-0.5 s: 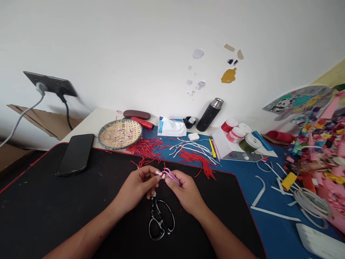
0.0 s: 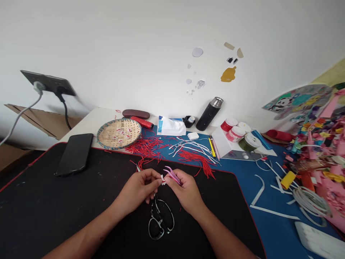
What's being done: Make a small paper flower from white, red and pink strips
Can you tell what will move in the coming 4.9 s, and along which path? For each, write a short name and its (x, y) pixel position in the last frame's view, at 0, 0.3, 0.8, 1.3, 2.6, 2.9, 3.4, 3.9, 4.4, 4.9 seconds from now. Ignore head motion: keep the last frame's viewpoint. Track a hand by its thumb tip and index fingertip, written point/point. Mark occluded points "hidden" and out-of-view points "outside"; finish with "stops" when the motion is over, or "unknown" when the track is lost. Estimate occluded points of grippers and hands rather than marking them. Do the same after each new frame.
small white and red knotted flower: (163, 180) (163, 180) (163, 180) (162, 179) (162, 175) (159, 171) (161, 176) (164, 180) stops
pink curved tweezers: (174, 175) (176, 173) (177, 171) (178, 171) (177, 172) (180, 169) (175, 171) (176, 170) (175, 174) (174, 176)
left hand: (167, 180)/(162, 182) (166, 181)/(163, 183) (165, 179)/(161, 185) (163, 176)/(157, 184) (162, 176)/(162, 178) (156, 174)/(157, 173) (156, 180)/(160, 183) (157, 183)/(164, 185) (157, 180)/(163, 177) (167, 178)/(164, 185)
right hand: (165, 178)/(165, 182) (169, 173)/(172, 183) (171, 172)/(172, 180) (172, 172)/(172, 179) (171, 172)/(168, 179) (175, 169)/(171, 176) (172, 170)/(165, 177) (172, 171)/(166, 175) (166, 177)/(167, 182) (167, 177)/(167, 183)

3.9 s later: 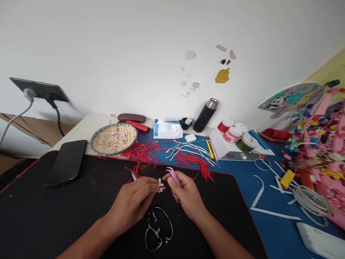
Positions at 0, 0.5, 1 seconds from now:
left hand: (154, 190)/(161, 191) (154, 186)/(160, 183) (164, 184)/(161, 191)
right hand: (168, 176)/(163, 181) (163, 182)/(164, 188) (164, 183)/(165, 189)

